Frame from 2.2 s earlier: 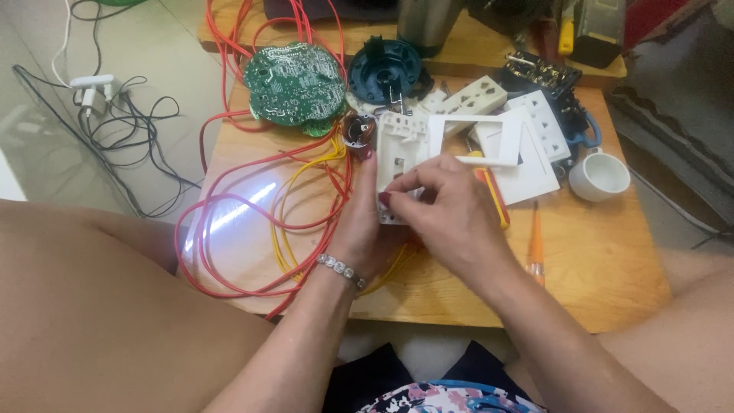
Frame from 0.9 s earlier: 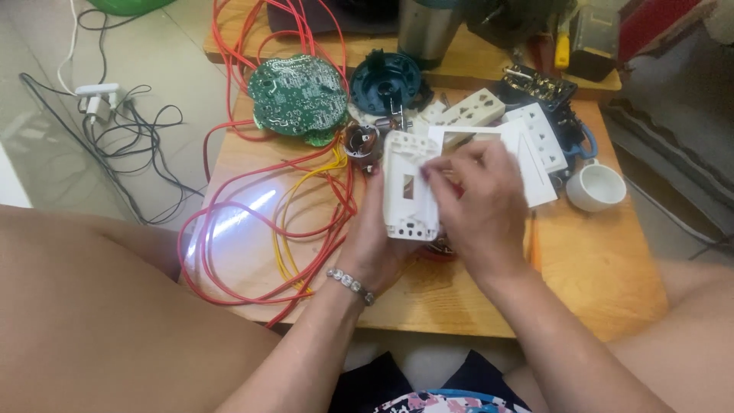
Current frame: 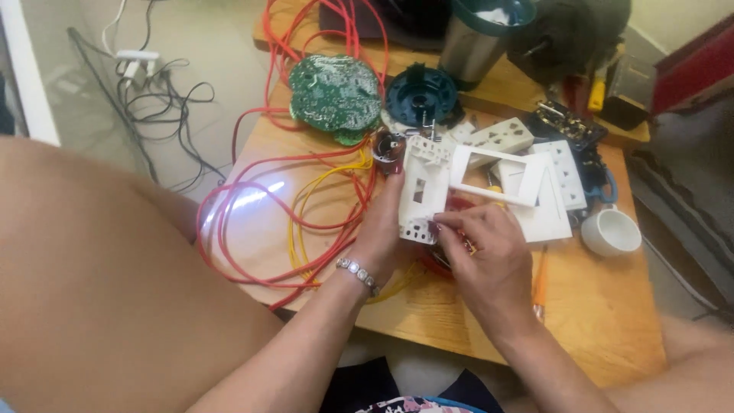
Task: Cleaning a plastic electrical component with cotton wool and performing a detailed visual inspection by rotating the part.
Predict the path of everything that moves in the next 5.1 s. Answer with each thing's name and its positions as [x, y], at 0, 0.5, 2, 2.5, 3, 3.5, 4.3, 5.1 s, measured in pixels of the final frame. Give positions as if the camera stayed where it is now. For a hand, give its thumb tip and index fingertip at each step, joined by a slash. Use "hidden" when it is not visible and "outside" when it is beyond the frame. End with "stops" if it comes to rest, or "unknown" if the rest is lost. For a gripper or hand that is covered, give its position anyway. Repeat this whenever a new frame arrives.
white plastic socket housing: [423, 189] [437, 210] [413, 192] [418, 191] [418, 192] [432, 193] [446, 209] [472, 221]
small white cotton wool wad: [431, 223] [453, 200] [457, 163] [443, 160] [428, 213] [457, 205] [471, 197] [474, 196]
left hand: [412, 169]/[428, 177] [418, 173]/[444, 199] [384, 166]/[408, 185] [399, 168]/[422, 176] [401, 175]/[413, 165] [381, 169]/[437, 179] [418, 177]/[456, 195] [486, 235]/[470, 187]
right hand: [436, 225]/[432, 221] [461, 203]/[460, 196] [463, 172]/[467, 164] [447, 171]/[452, 165] [429, 221]/[429, 215] [465, 219]/[460, 205] [480, 207]/[481, 197] [478, 213]/[477, 220]

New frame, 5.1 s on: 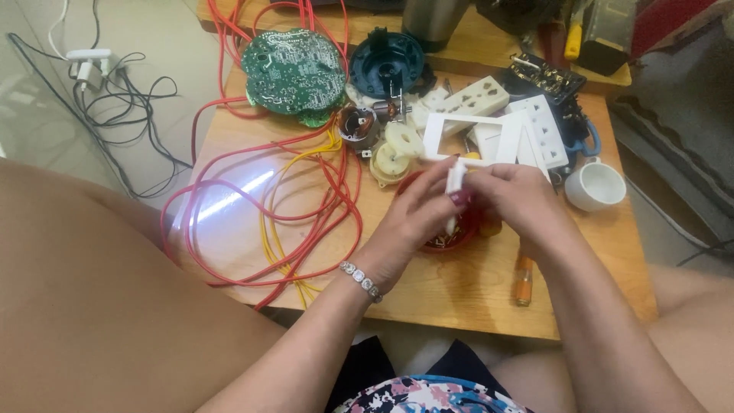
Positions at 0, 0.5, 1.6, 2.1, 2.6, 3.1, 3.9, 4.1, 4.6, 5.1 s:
white plastic socket housing: [455, 189] [425, 169] [410, 171] [413, 167] [426, 170] [432, 173] [422, 178] [411, 173] [415, 173] [410, 170]
small white cotton wool wad: [459, 164] [461, 163] [447, 179] [467, 153] [463, 157] [450, 157] [411, 163] [408, 166] [400, 174] [394, 182]
left hand: [467, 201]/[454, 155] [390, 147]/[428, 151] [370, 162]/[417, 146] [362, 153]/[422, 141] [380, 158]/[434, 149] [396, 157]/[438, 148] [385, 158]/[434, 154] [367, 155]/[420, 143] [370, 155]/[428, 147] [362, 153]/[421, 145]
right hand: [465, 182]/[465, 190] [469, 161]/[468, 154] [453, 188]/[452, 184] [476, 170]/[476, 149] [473, 165]/[470, 156] [463, 166]/[460, 159] [423, 166]/[418, 163] [410, 184]/[417, 187] [406, 182]/[413, 180] [406, 185]/[408, 185]

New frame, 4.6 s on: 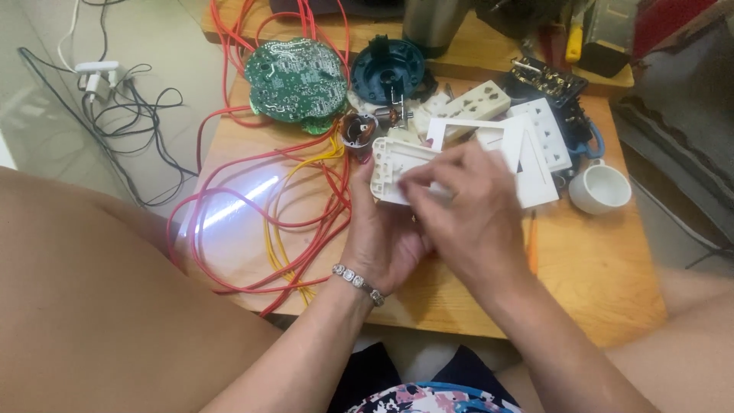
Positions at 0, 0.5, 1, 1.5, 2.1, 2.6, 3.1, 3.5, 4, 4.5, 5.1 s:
white plastic socket housing: [413, 174] [407, 172] [404, 165] [402, 167] [406, 177] [405, 176] [408, 181] [414, 181] [409, 175] [411, 178] [436, 183]
small white cotton wool wad: [398, 176] [392, 184] [417, 186] [418, 186] [404, 188] [395, 194] [403, 180] [425, 170] [431, 159] [418, 183] hidden
left hand: [367, 158]/[426, 149] [360, 156]/[418, 147] [352, 149]/[406, 134] [354, 155]/[405, 140] [360, 166]/[418, 153] [359, 163]/[420, 153] [363, 165]/[428, 160] [367, 162]/[428, 155] [357, 149]/[420, 155] [363, 150]/[419, 159] [440, 185]/[436, 147]
right hand: [404, 184]/[411, 182] [404, 187]/[406, 187] [427, 187]/[432, 193] [429, 188]/[433, 198] [417, 194]/[419, 195] [406, 196]/[405, 195] [413, 183]/[412, 184] [435, 175]/[437, 176] [438, 165]/[439, 163] [430, 186]/[427, 185] [445, 185]/[441, 187]

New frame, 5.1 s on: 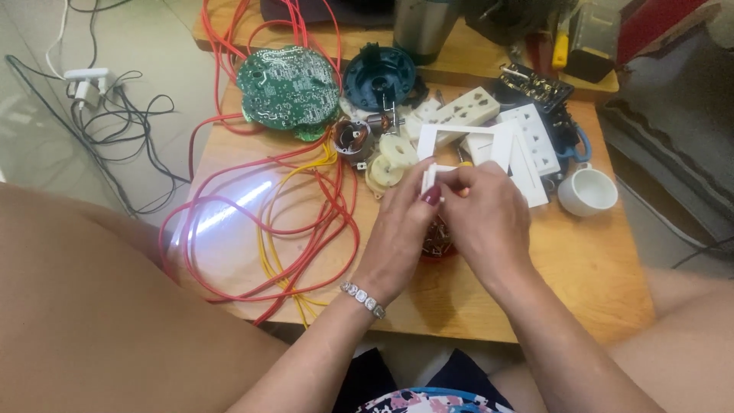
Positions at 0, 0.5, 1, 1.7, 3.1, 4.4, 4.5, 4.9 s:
white plastic socket housing: [432, 186] [439, 190] [457, 214] [440, 184] [444, 198] [422, 181] [416, 184] [416, 187]
left hand: [437, 188]/[432, 149] [452, 198]/[441, 153] [472, 237]/[464, 168] [444, 190]/[440, 151] [455, 208]/[451, 163] [400, 164]/[427, 165] [381, 155]/[415, 165] [374, 157]/[418, 167]
right hand: [441, 187]/[438, 189] [445, 188]/[442, 194] [457, 189]/[452, 197] [446, 204]/[441, 194] [448, 210]/[441, 202] [442, 189]/[443, 183] [443, 200]/[443, 186] [447, 201]/[446, 187]

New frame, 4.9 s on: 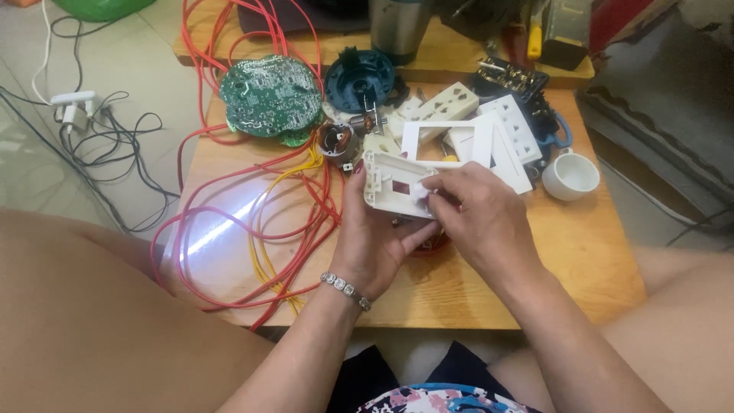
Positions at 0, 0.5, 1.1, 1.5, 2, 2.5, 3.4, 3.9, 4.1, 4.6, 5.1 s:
white plastic socket housing: [401, 185] [394, 183] [386, 182] [393, 183] [391, 177] [391, 177] [410, 184] [408, 184] [407, 188] [411, 183] [403, 176]
small white cotton wool wad: [421, 190] [418, 197] [409, 200] [408, 199] [412, 195] [405, 193] [416, 196] [417, 191] [408, 202] [412, 190] [400, 187]
left hand: [356, 158]/[403, 164] [346, 156]/[398, 164] [338, 157]/[389, 164] [352, 157]/[404, 168] [345, 156]/[399, 167] [370, 174]/[394, 157] [387, 168]/[413, 164] [381, 164]/[413, 164] [385, 166]/[426, 173] [376, 152]/[437, 165] [366, 165]/[428, 152]
right hand: [432, 196]/[431, 182] [429, 200]/[429, 188] [418, 204]/[419, 196] [418, 201]/[420, 198] [420, 199]/[420, 191] [416, 205]/[413, 199] [425, 205]/[423, 207] [428, 201]/[426, 200] [418, 211]/[416, 212] [423, 197]/[420, 193] [417, 200]/[412, 190]

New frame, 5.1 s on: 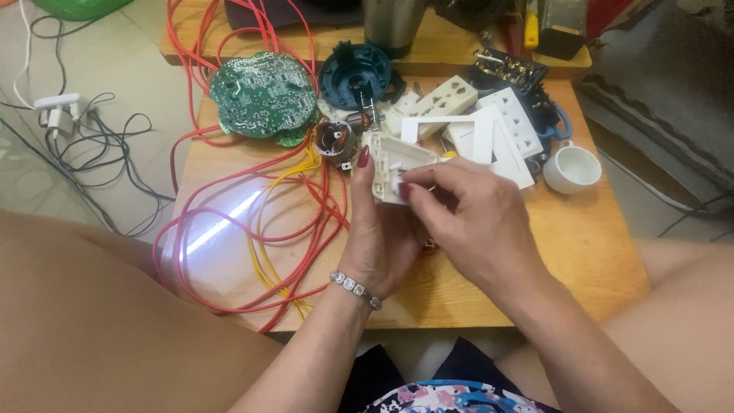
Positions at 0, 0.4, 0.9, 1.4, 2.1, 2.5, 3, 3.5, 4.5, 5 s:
white plastic socket housing: [400, 170] [401, 172] [398, 175] [397, 179] [382, 169] [393, 169] [396, 168] [404, 169] [426, 188] [421, 188]
small white cotton wool wad: [398, 181] [414, 193] [412, 193] [395, 202] [431, 182] [377, 199] [401, 197] [429, 197] [458, 156] [453, 161]
left hand: [364, 159]/[424, 146] [363, 164]/[415, 145] [346, 150]/[416, 157] [346, 159]/[418, 167] [317, 153]/[398, 151] [339, 154]/[408, 159] [366, 168]/[405, 141] [363, 154]/[413, 150] [418, 191]/[397, 154] [412, 190]/[396, 145]
right hand: [415, 194]/[410, 184] [427, 199]/[431, 203] [420, 201]/[421, 194] [417, 206]/[399, 193] [441, 192]/[429, 176] [397, 207]/[383, 194] [409, 207]/[404, 194] [426, 199]/[432, 191] [458, 167]/[461, 149] [451, 167]/[447, 161]

